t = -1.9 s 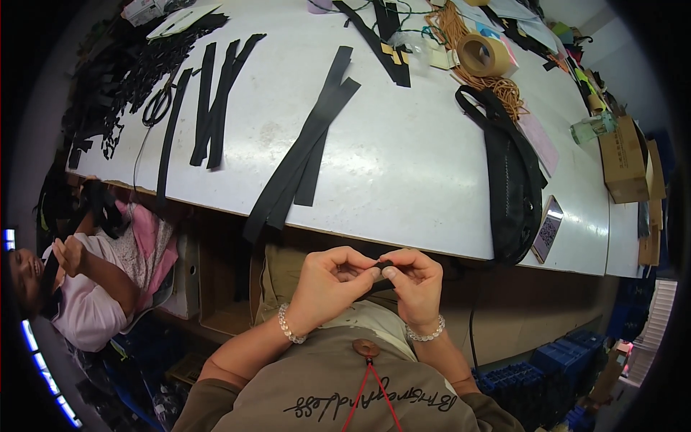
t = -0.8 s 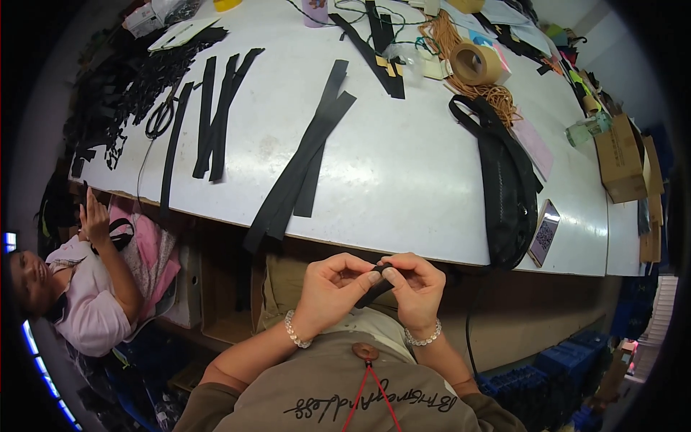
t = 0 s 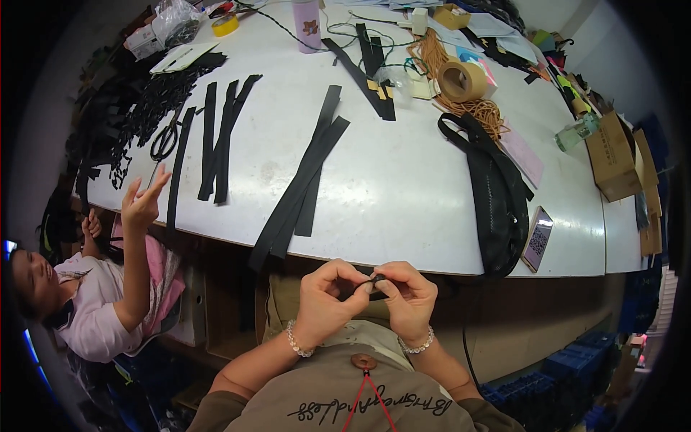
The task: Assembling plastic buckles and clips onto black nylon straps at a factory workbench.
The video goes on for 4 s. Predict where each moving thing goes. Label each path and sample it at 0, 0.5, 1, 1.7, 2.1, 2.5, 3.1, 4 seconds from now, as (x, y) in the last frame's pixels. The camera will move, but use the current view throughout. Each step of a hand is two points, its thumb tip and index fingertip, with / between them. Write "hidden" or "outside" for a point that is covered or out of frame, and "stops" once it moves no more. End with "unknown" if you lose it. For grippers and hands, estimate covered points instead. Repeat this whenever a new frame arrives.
short black zipper strap: (362, 294) (360, 292) (373, 292) (371, 270) (371, 263) (375, 274) stops
black zipper slider with pull tab: (379, 278) (377, 277) (381, 271) (379, 258) (381, 255) (384, 256) (383, 259) (379, 253)
left hand: (369, 288)/(364, 282) (368, 287)/(364, 282) (371, 283)/(370, 276) (369, 267)/(369, 259) (371, 262)/(372, 256) (375, 264)/(375, 261) (375, 263)/(370, 262) (373, 257)/(369, 255)
right hand: (379, 283)/(379, 272) (377, 284)/(379, 272) (385, 277)/(384, 267) (383, 266)/(383, 256) (387, 262)/(385, 254) (387, 262)/(387, 250) (388, 265)/(388, 253) (386, 259)/(386, 248)

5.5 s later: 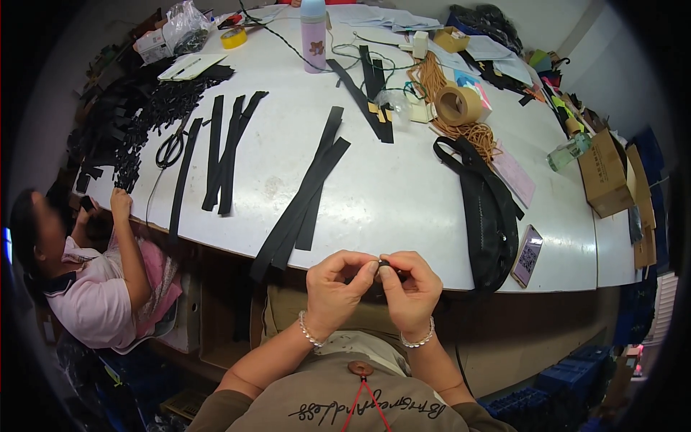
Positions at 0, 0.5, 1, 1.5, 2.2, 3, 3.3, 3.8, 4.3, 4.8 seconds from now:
short black zipper strap: (375, 285) (382, 279) (383, 278) stops

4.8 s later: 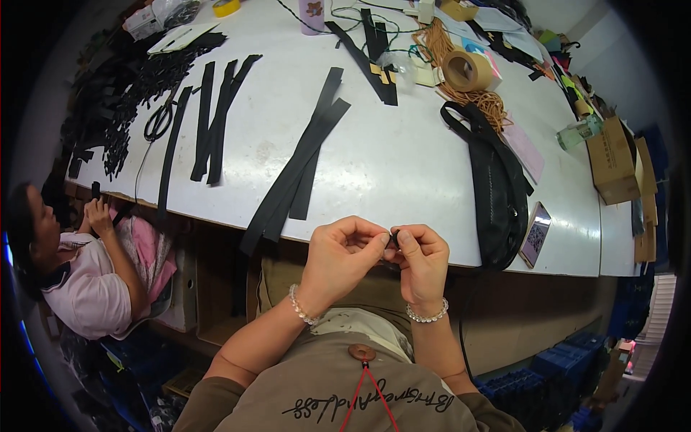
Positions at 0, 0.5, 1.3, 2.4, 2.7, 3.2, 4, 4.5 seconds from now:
short black zipper strap: (389, 248) (386, 260) (360, 237) (374, 218) (384, 215) (385, 223) stops
black zipper slider with pull tab: (394, 235) (390, 239) (394, 206) (288, 134) (260, 117) (193, 106) (226, 55) (198, 62)
left hand: (388, 237)/(386, 236) (382, 240)/(381, 237) (356, 221)/(360, 210) (365, 192)/(365, 190) (239, 121)/(249, 122) (184, 106)/(185, 99) (216, 56)/(213, 57) (193, 68)/(192, 64)
right hand: (403, 234)/(396, 232) (392, 241)/(391, 238) (399, 212)/(396, 201) (362, 226)/(362, 225) (386, 210)/(391, 218) (388, 218)/(392, 223) (391, 223)/(395, 226) (384, 222)/(389, 223)

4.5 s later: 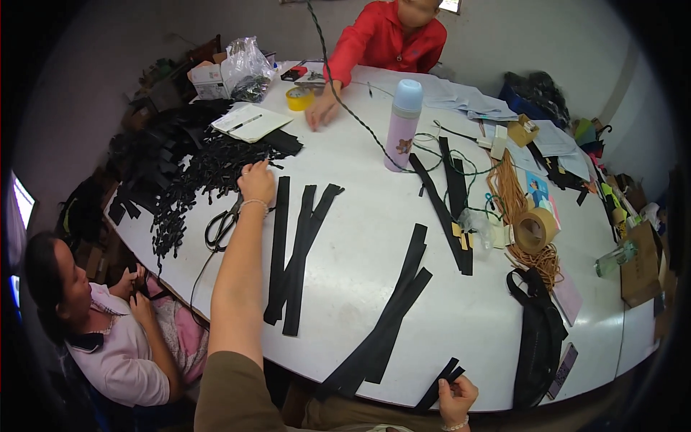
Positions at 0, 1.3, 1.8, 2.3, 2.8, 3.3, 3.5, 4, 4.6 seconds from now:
black zipper slider with pull tab: hidden hidden hidden hidden hidden (468, 310) (450, 310) (441, 344) (447, 342)
left hand: (269, 172)/(268, 164) (239, 180)/(233, 171) (204, 181)/(205, 181) (195, 180)/(197, 176) (396, 249)/(397, 254) (480, 300)/(482, 292) (457, 303)/(463, 298) (443, 341)/(460, 317) (489, 318)/(507, 307)

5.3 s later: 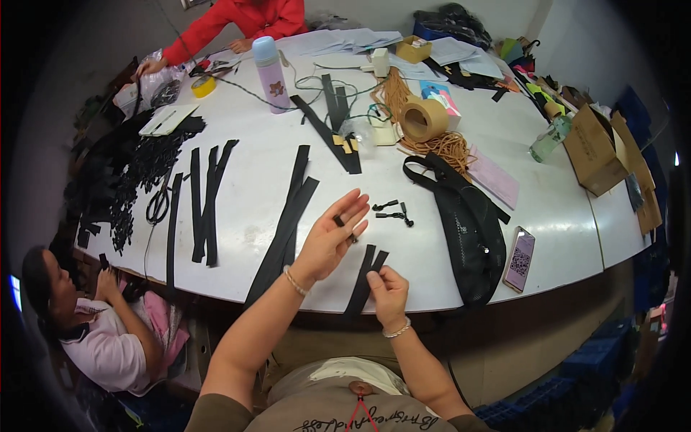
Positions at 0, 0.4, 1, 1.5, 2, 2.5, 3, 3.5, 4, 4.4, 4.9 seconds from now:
short black zipper strap: (366, 281) (352, 285) (351, 295) (351, 296) (346, 303) (346, 316) (348, 316) (342, 307) stops
black zipper slider with pull tab: (344, 228) (333, 264) (329, 279) (345, 288) (361, 297) (358, 307) (361, 305) (370, 302) (362, 299) stops
left hand: (359, 226)/(361, 194) (345, 259)/(341, 224) (344, 280)/(337, 244) (350, 292)/(354, 293) (348, 297)/(354, 293) (352, 305)/(357, 310) (355, 308)/(361, 305) (351, 309)/(353, 305) (354, 308)/(355, 302) (354, 306)/(353, 298) (349, 303)/(354, 297)
right hand: (370, 276)/(369, 282) (360, 283)/(350, 277) (355, 292)/(350, 291) (359, 302)/(356, 302) (364, 302)/(372, 294) (360, 311)/(364, 308) (364, 310)/(365, 299) (372, 306)/(375, 297) (365, 312)/(368, 306) (364, 310)/(366, 298) (367, 303)/(362, 296)

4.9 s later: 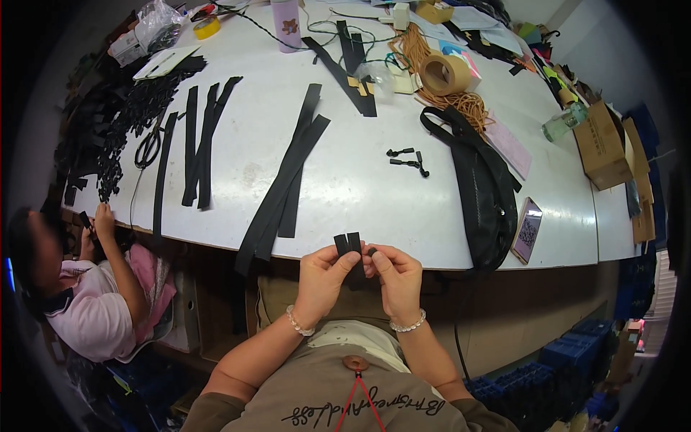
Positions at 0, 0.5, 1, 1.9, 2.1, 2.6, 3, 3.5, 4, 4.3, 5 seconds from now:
short black zipper strap: (350, 259) (357, 273) (359, 279) (359, 275) (359, 278) (348, 278) (355, 285) (357, 275) (353, 273) (355, 274) (356, 286)
black zipper slider with pull tab: (370, 252) (373, 251) (371, 255) (371, 258) (367, 264) (367, 263) (369, 264) (367, 262) (364, 260) (365, 260) (370, 266)
left hand: (358, 255)/(362, 249) (359, 262)/(361, 254) (362, 268)/(364, 262) (360, 270)/(357, 265) (360, 271)/(357, 268) (357, 274)/(356, 270) (359, 272)/(359, 270) (360, 274)/(359, 270) (358, 272)/(355, 269) (359, 273)/(355, 270) (361, 276)/(361, 270)
right hand: (376, 256)/(371, 248) (383, 254)/(378, 244) (379, 259)/(372, 250) (376, 265)/(374, 256) (378, 266)/(374, 259) (373, 267)/(371, 258) (374, 268)/(373, 259) (374, 265)/(371, 258) (373, 266)/(369, 257) (373, 267)/(370, 257) (374, 273)/(375, 262)

